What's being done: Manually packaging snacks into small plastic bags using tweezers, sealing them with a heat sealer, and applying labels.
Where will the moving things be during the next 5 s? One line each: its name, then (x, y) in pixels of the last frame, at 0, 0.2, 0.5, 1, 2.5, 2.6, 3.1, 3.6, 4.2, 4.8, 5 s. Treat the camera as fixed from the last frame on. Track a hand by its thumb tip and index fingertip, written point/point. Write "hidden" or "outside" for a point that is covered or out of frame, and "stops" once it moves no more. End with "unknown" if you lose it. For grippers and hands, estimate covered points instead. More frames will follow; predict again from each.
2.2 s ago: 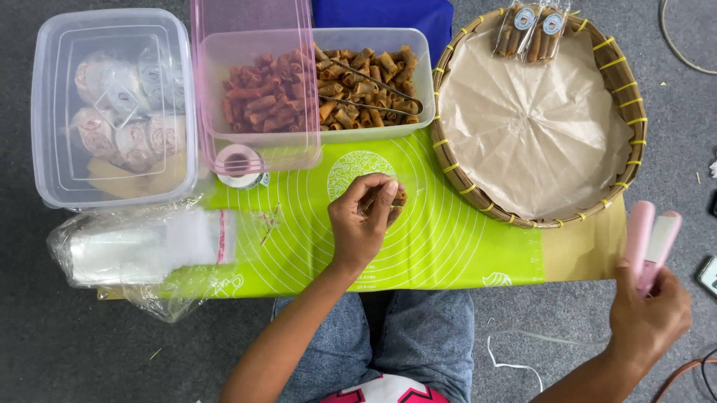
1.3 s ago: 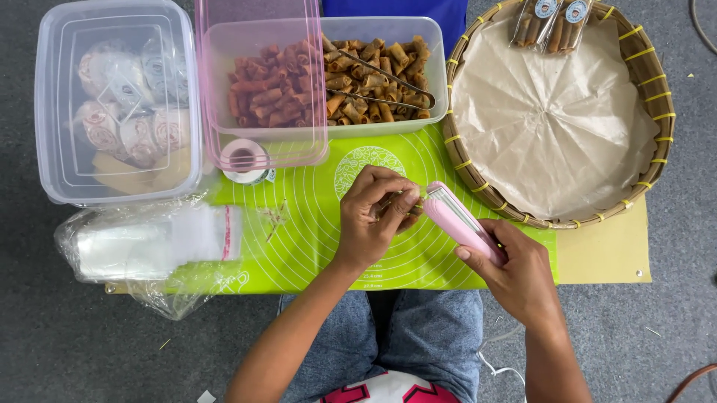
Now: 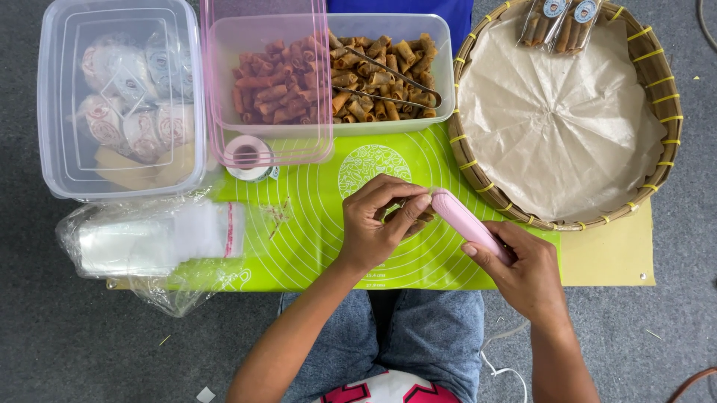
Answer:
pink heat sealer: (470, 227) (473, 228) (475, 227) (515, 215) (505, 176) (498, 179) (460, 215) stops
clear bag of rolled snacks: (414, 215) (416, 214) (416, 212) (414, 208) (415, 194) (414, 195) (391, 185) (391, 187) stops
left hand: (424, 199)/(424, 191) (427, 201)/(424, 190) (424, 201)/(423, 194) (419, 197)/(420, 191) (435, 214)/(415, 159) (435, 208)/(423, 172) (419, 190)/(401, 169) stops
right hand: (469, 248)/(477, 233) (470, 247)/(476, 231) (471, 247)/(478, 230) (516, 235)/(505, 224) (452, 195)/(478, 174) (448, 199)/(474, 176) (446, 243)/(463, 215) (442, 231)/(456, 220) (446, 231)/(457, 223) stops

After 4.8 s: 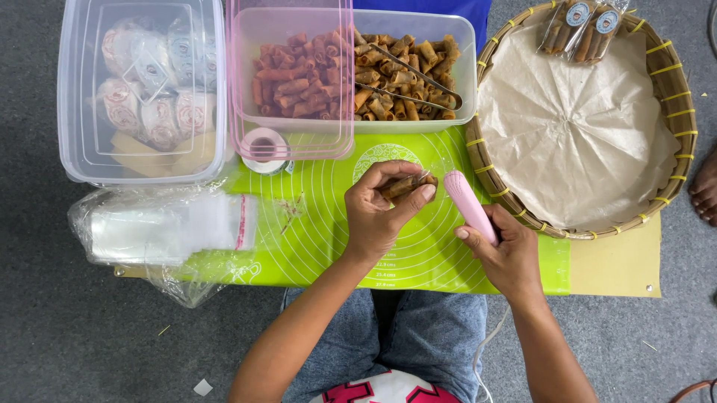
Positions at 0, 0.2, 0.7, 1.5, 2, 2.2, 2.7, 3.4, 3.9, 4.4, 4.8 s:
pink heat sealer: (472, 212) (471, 212) (471, 211) (459, 196) (461, 194) (460, 192) (463, 190) (463, 189) (560, 202) (663, 266) (650, 259)
clear bag of rolled snacks: (411, 186) (410, 186) (410, 187) (412, 190) (414, 189) (414, 186) (417, 188) (417, 188) (419, 187) (424, 195) (427, 196)
right hand: (458, 229)/(468, 221) (457, 230)/(467, 222) (459, 232)/(470, 218) (450, 214)/(458, 203) (455, 211)/(459, 208) (454, 209)/(459, 209) (453, 208)/(458, 207) (456, 208)/(458, 208) (554, 214)/(533, 190) (645, 272)/(679, 270) (622, 255)/(669, 274)

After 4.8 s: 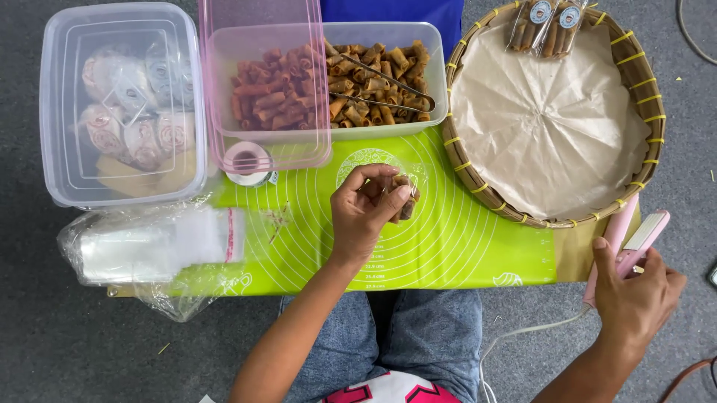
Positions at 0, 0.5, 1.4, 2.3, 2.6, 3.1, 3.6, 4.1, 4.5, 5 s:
pink heat sealer: (625, 244) (614, 262) stops
clear bag of rolled snacks: (401, 196) (393, 199) (398, 224) stops
roll of sticker labels: (248, 163) (248, 163) (248, 163) (281, 193) (303, 201) (301, 198) (305, 198) stops
left hand: (405, 196)/(396, 178) (404, 204)/(398, 182) (371, 222)/(362, 206) (294, 210)/(280, 196) (302, 212)/(296, 204) (305, 206)/(290, 205) (312, 210)/(295, 210) stops
right hand: (602, 243)/(648, 258) (541, 220)/(552, 205) (401, 227)/(415, 197) (307, 204)/(309, 177) (321, 211)/(320, 192) (320, 212)/(308, 209) (328, 214)/(316, 209) (330, 211)/(322, 210) stops

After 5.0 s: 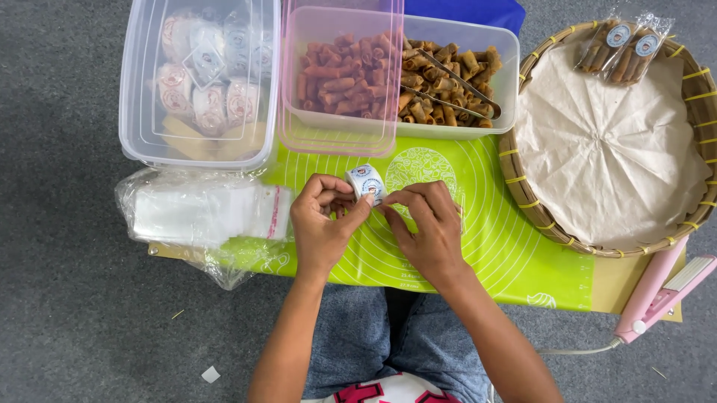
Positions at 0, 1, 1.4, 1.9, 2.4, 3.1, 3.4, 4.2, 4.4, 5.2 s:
roll of sticker labels: (366, 184) (365, 183) (364, 184) (363, 183) (362, 184) (312, 170) (287, 155) (306, 152) stops
round blue sticker: hidden hidden hidden hidden (368, 187) (423, 205) (479, 190) (457, 213) stops
left hand: (372, 198)/(351, 192) (372, 199)/(351, 192) (371, 198)/(349, 193) (370, 198)/(348, 191) (367, 195)/(346, 191) (326, 180)/(318, 170) (318, 167)/(322, 158) (439, 225)/(426, 212) (438, 222)/(428, 211) (437, 225)/(449, 223)
right hand: (387, 201)/(386, 198) (388, 199)/(381, 197) (384, 188)/(381, 192) (384, 196)/(381, 196) (382, 199)/(376, 204) (435, 203)/(433, 204) (496, 193)/(493, 189) (467, 213)/(466, 208) (464, 213)/(464, 209) (465, 201)/(474, 197)

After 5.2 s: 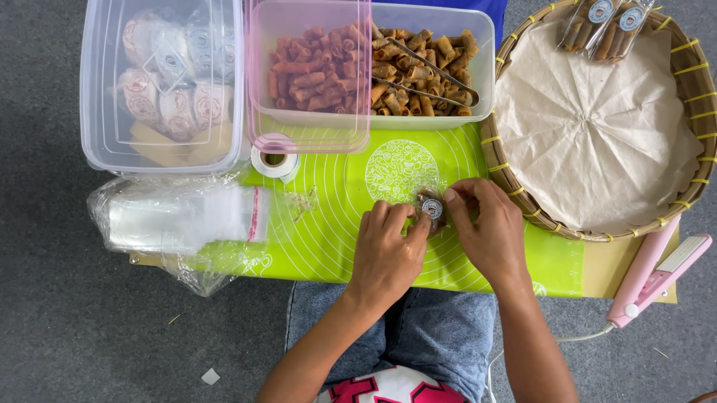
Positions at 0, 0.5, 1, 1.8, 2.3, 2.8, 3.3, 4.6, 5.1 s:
clear bag of rolled snacks: (430, 210) (429, 210) (452, 208) (460, 210) (655, 51) (567, 28) stops
round blue sticker: (432, 208) (428, 209) (452, 211) (459, 213) (657, 57) (570, 27) stops
left hand: (416, 224)/(429, 221) (415, 230)/(429, 219) (457, 217)/(445, 194) (450, 184)/(452, 181) (443, 166)/(443, 151) (441, 174)/(435, 155) (443, 180)/(439, 174) (199, 251)/(175, 243) (161, 246)/(154, 240)
right hand: (443, 198)/(454, 193) (429, 203)/(453, 202) (461, 201)/(473, 181) (462, 216)/(473, 192) (662, 66)/(679, 53) (578, 29)/(597, 18) (574, 28)/(591, 39) (284, 237)/(262, 220) (184, 238)/(176, 232)

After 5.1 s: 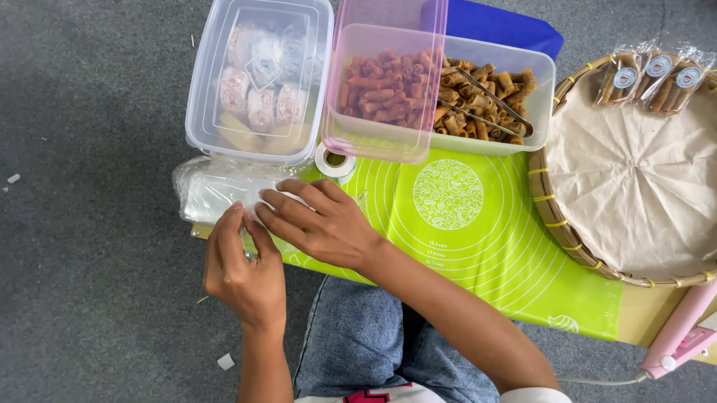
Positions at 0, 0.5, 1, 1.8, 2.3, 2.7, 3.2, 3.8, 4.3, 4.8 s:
small empty clear plastic bag: hidden (255, 205) (314, 200) (497, 224) (503, 226) (515, 220) (495, 225) (499, 218) (498, 221) (492, 216)
left hand: (243, 216)/(241, 209) (242, 211)/(249, 208) (290, 212)/(272, 186) (505, 207)/(505, 201) (521, 226)/(507, 218) (513, 221)/(499, 223) (501, 214)/(493, 215) (498, 220)/(496, 214) (495, 223)/(515, 222) (477, 221)/(509, 219)
right hand: (266, 212)/(262, 205) (261, 205)/(265, 206) (356, 192)/(348, 186) (516, 230)/(521, 212) (511, 211)/(507, 206) (530, 216)/(538, 206) (499, 225)/(503, 212) (509, 220)/(508, 207) (495, 227)/(505, 218) (491, 227)/(512, 219)

